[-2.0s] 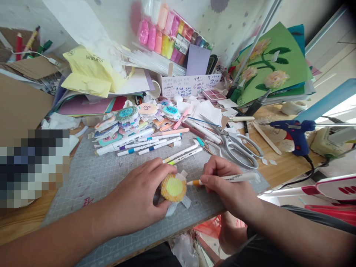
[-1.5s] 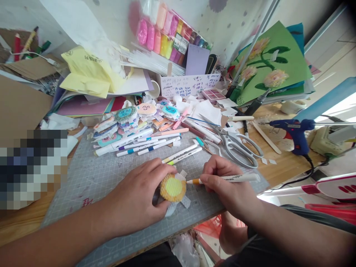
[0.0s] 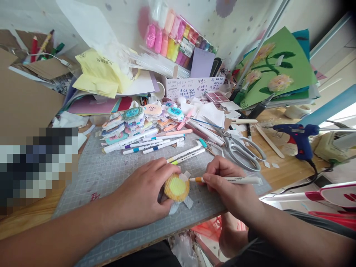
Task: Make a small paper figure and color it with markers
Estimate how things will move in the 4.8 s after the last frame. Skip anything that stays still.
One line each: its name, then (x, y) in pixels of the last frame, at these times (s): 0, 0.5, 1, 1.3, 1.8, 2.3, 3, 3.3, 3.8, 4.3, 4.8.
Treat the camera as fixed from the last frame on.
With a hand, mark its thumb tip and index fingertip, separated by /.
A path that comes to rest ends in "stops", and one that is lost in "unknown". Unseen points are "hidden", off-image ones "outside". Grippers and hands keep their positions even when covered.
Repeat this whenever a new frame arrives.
white marker with orange band: (226, 180) (230, 178) (223, 178) (222, 177) (220, 174) (220, 176) (221, 174) stops
left hand: (167, 196)/(181, 177) (167, 195)/(179, 166) (170, 199)/(175, 177) stops
right hand: (204, 177)/(214, 183) (206, 175)/(215, 180) (198, 177)/(208, 180) (198, 176)/(207, 180) (199, 173)/(208, 178) (199, 176)/(208, 180) (200, 174)/(209, 178) (199, 172)/(209, 176) (200, 171)/(208, 175) (201, 171)/(209, 175) (202, 172)/(211, 177)

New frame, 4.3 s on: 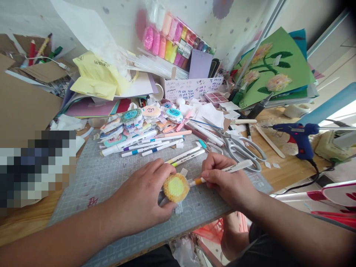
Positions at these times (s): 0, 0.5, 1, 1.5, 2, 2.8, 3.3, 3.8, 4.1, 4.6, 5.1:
round yellow and orange paper figure: (176, 187) (176, 187) (176, 187) (176, 187) (176, 188) (175, 188) (177, 193) (175, 193) (177, 190) (179, 189) (184, 195)
white marker with orange band: (221, 172) (221, 173) (223, 175) (224, 177) (223, 172) (223, 177) (238, 180) (223, 195) (224, 198) (236, 181) (236, 185)
left hand: (168, 198)/(176, 179) (169, 199)/(176, 180) (169, 199)/(176, 178) (169, 198)/(176, 179) (168, 199)/(176, 179) (169, 199)/(177, 178) (165, 202)/(180, 166) (165, 200)/(177, 179) (163, 193)/(176, 170) (167, 195)/(174, 170) (166, 195)/(177, 173)
right hand: (200, 173)/(209, 177) (202, 174)/(210, 179) (202, 177)/(212, 182) (202, 176)/(211, 181) (202, 172)/(211, 177) (201, 179)/(210, 183) (213, 177)/(222, 185) (200, 192)/(212, 201) (201, 192)/(213, 200) (211, 174)/(219, 181) (211, 183)/(223, 188)

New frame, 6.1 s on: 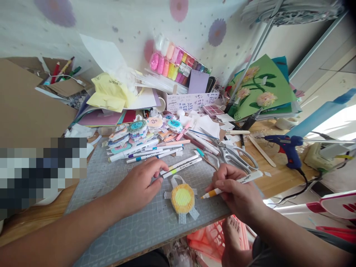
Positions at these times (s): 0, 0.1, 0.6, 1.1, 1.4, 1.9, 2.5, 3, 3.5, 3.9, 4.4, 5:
white marker with orange band: (233, 185) (234, 185) (238, 190) (228, 188) (209, 183) (188, 195) (174, 168) (178, 159) stops
white marker with neon yellow band: (180, 164) (180, 164) (180, 164) (180, 164) (180, 164) (180, 164) (180, 164) (180, 164) (178, 166) (198, 176) (205, 191) (226, 176)
left hand: (161, 177)/(168, 174) (161, 173)/(170, 172) (171, 198)/(176, 178) (164, 180)/(172, 172) (166, 183)/(173, 177) (165, 194)/(170, 188) (164, 173)/(160, 179) (157, 168)/(163, 171) (166, 175)/(169, 172) (174, 188)/(167, 198) (176, 201)/(162, 214) (171, 197)/(176, 184)
right hand: (216, 183)/(224, 187) (216, 182)/(224, 186) (218, 188)/(227, 192) (209, 191)/(213, 186) (193, 188)/(196, 182) (166, 198)/(173, 198) (182, 168)/(183, 161) (195, 165)/(188, 163) (193, 164)/(190, 165) (195, 179)/(198, 175) (197, 186)/(192, 190) (205, 179)/(215, 182)

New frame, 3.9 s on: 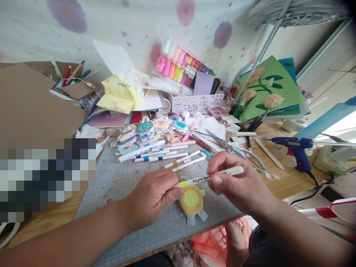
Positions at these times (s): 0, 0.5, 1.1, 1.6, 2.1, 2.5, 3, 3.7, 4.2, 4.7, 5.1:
round yellow and orange paper figure: (191, 200) (191, 200) (193, 198) (191, 198) (185, 186) (187, 196) stops
white marker with neon yellow band: (210, 177) (220, 191) (237, 178) (235, 179) (258, 225) (238, 193) (233, 195) (230, 196) (231, 194) stops
left hand: (184, 188)/(177, 198) (187, 202)/(173, 213) (180, 197)/(184, 185) (183, 210)/(189, 187) (170, 195)/(186, 177) (170, 202)/(189, 187) (170, 205)/(188, 188) stops
right hand: (207, 179)/(209, 176) (209, 186)/(204, 190) (214, 180)/(224, 183) (214, 178)/(228, 185) (234, 243)/(252, 238) (212, 193)/(225, 197) (207, 194)/(220, 202) (207, 194)/(219, 202) (207, 191)/(219, 199) stops

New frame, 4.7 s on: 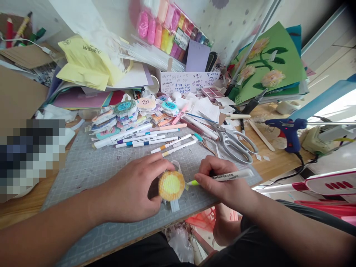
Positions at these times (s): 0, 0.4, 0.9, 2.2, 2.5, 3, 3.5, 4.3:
round yellow and orange paper figure: (171, 185) (171, 185) (172, 185) (171, 185) (171, 185) (173, 177) stops
white marker with neon yellow band: (220, 177) (221, 177) (220, 180) (222, 177) (221, 177) (234, 169) (217, 188) (217, 189)
left hand: (154, 193)/(174, 175) (154, 193)/(174, 175) (156, 192)/(174, 174) (155, 192)/(174, 174) (156, 191)/(174, 175) (162, 188)/(171, 169) (160, 184)/(170, 167) (159, 184)/(170, 168)
right hand: (196, 175)/(208, 182) (197, 175)/(210, 183) (195, 179)/(207, 185) (198, 174)/(210, 182) (198, 174)/(210, 182) (208, 164)/(218, 172) (190, 186)/(204, 191) (191, 185)/(205, 191)

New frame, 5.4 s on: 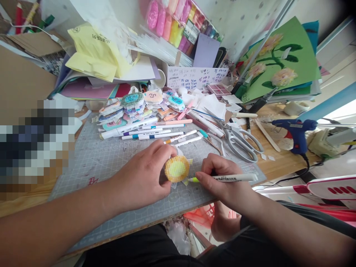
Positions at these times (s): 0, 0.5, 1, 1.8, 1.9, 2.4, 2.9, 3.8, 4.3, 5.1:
white marker with neon yellow band: (224, 178) (223, 179) (221, 183) (223, 178) (225, 178) (227, 175) (224, 177) (226, 176) (236, 148) (199, 136)
left hand: (165, 176)/(176, 161) (164, 176)/(175, 161) (164, 177)/(175, 162) (167, 176)/(176, 159) (167, 177)/(176, 160) (167, 177)/(176, 160) (167, 177)/(176, 160) (167, 177)/(176, 160) (166, 174)/(175, 157) (166, 149)/(166, 148)
right hand: (198, 173)/(210, 180) (198, 174)/(212, 182) (195, 178)/(209, 185) (198, 173)/(211, 181) (198, 174)/(211, 181) (201, 171)/(214, 179) (198, 174)/(211, 182) (199, 174)/(212, 181) (212, 138)/(208, 136) (179, 153)/(180, 142)

